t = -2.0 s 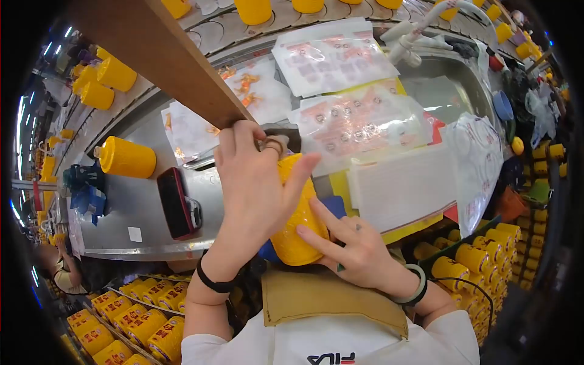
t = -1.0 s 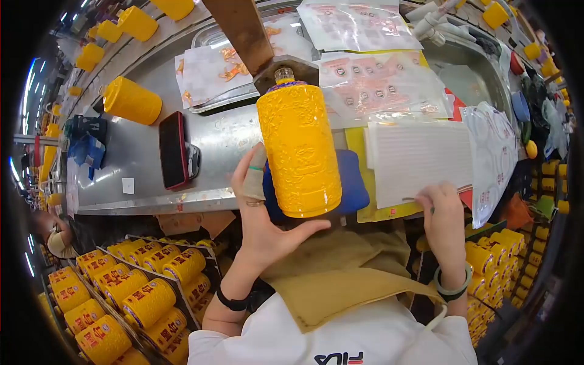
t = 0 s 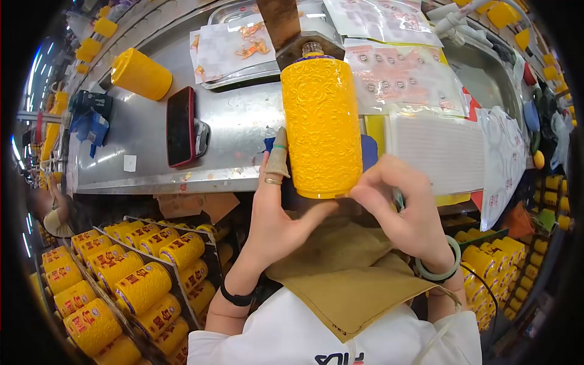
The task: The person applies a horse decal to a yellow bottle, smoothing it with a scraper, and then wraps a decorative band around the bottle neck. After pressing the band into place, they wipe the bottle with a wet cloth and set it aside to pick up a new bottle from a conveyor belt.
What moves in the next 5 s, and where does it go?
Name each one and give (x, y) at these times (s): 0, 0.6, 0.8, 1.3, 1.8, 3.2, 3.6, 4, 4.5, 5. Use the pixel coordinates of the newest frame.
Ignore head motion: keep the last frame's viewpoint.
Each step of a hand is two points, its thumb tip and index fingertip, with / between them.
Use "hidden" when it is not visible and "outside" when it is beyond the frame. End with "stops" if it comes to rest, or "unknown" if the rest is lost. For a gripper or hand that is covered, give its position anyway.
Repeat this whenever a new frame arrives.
small green scraper: (398, 199) (397, 199) (397, 198) (397, 197) hidden (405, 192) stops
left hand: (330, 203)/(289, 139) (322, 199)/(286, 134) (325, 198)/(287, 132) (319, 202)/(275, 143) (321, 201)/(335, 193) (316, 193)/(315, 184) (321, 189)/(313, 170) (325, 193)/(331, 186) (317, 194)/(308, 177) (315, 193)/(304, 177)

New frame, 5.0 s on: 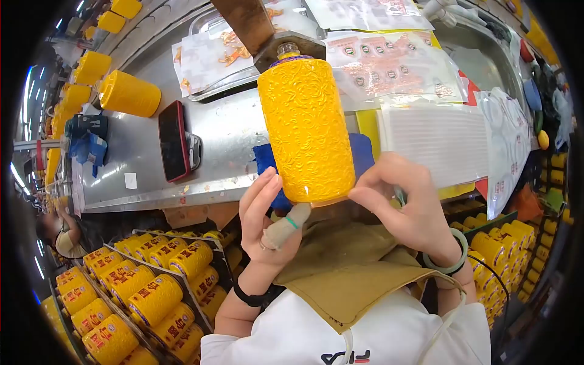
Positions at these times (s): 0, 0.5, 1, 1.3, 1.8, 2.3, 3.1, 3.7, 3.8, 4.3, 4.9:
small green scraper: (400, 195) (400, 194) (398, 194) (398, 193) (398, 192) (402, 188) (394, 191) (441, 169) (453, 160) (443, 114) (340, 23)
left hand: (306, 201)/(291, 188) (307, 199)/(282, 182) (312, 196)/(307, 192) (315, 199)/(322, 199) (315, 197)/(327, 196) (311, 195)/(303, 185) (328, 203)/(335, 191) (343, 195)/(348, 181) (344, 191)/(318, 155) (345, 191)/(275, 128) (348, 191)/(275, 129)
right hand: (356, 196)/(363, 191) (357, 193)/(364, 189) (355, 195)/(362, 190) (356, 194)/(363, 190) (356, 195)/(364, 192) (358, 190)/(368, 188) (365, 179)/(363, 179) (411, 164)/(405, 159) (425, 151)/(420, 147) (418, 109)/(418, 101) (340, 29)/(343, 18)

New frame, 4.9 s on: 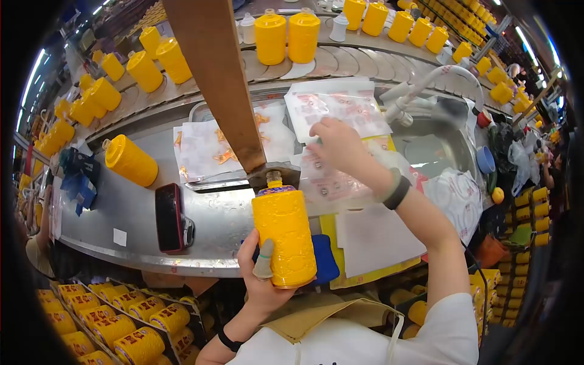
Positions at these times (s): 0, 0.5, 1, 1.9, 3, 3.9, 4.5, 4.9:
small green scraper: (314, 141) (367, 97) hidden hidden hidden hidden hidden hidden
translucent white cover sheet: (336, 111) (348, 106) (347, 89) (481, 250) hidden hidden hidden hidden
translucent white paper sheet: (454, 197) (454, 197) (454, 197) (454, 197) (456, 220) (435, 139) (422, 144) (427, 148)
right hand: (313, 146)/(316, 136) (364, 103)/(367, 102) (354, 116)/(359, 108) (487, 257)/(491, 254) (470, 258)/(471, 258) (476, 130)/(478, 126) (417, 143)/(420, 142) (411, 148)/(412, 147)

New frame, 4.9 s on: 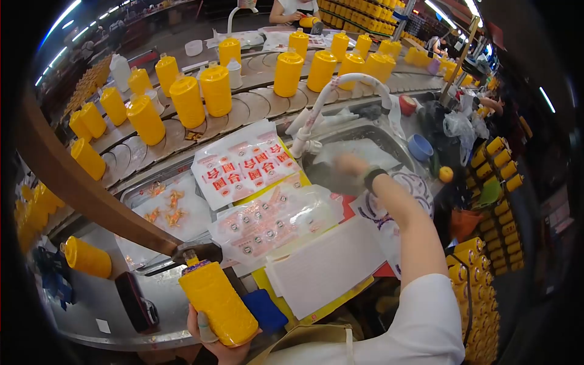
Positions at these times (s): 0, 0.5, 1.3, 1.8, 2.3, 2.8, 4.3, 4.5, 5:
translucent white paper sheet: (356, 159) (347, 164) (358, 156) (355, 157) (385, 140) (349, 167) (374, 156) (362, 157) (412, 120)
right hand: (336, 168)/(338, 165) (344, 167)/(345, 167) (387, 121)/(383, 120) (373, 138)/(374, 139) (431, 106)/(425, 103) (339, 167)/(341, 166) (403, 118)/(404, 116) (363, 158)/(362, 156) (472, 94)/(468, 93)

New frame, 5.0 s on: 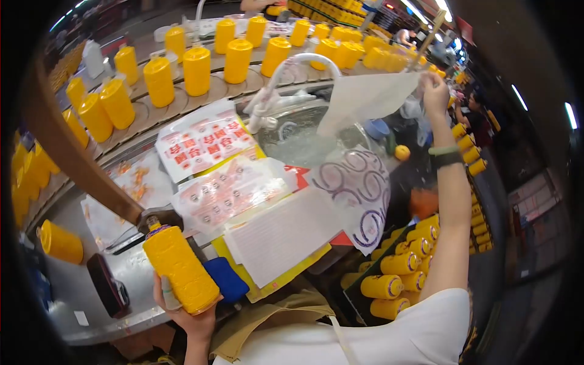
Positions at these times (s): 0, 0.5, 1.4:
translucent white paper sheet: (365, 99) (451, 155) (315, 148)
right hand: (424, 74)/(420, 74) (493, 126)/(493, 122) (321, 151)/(320, 145)

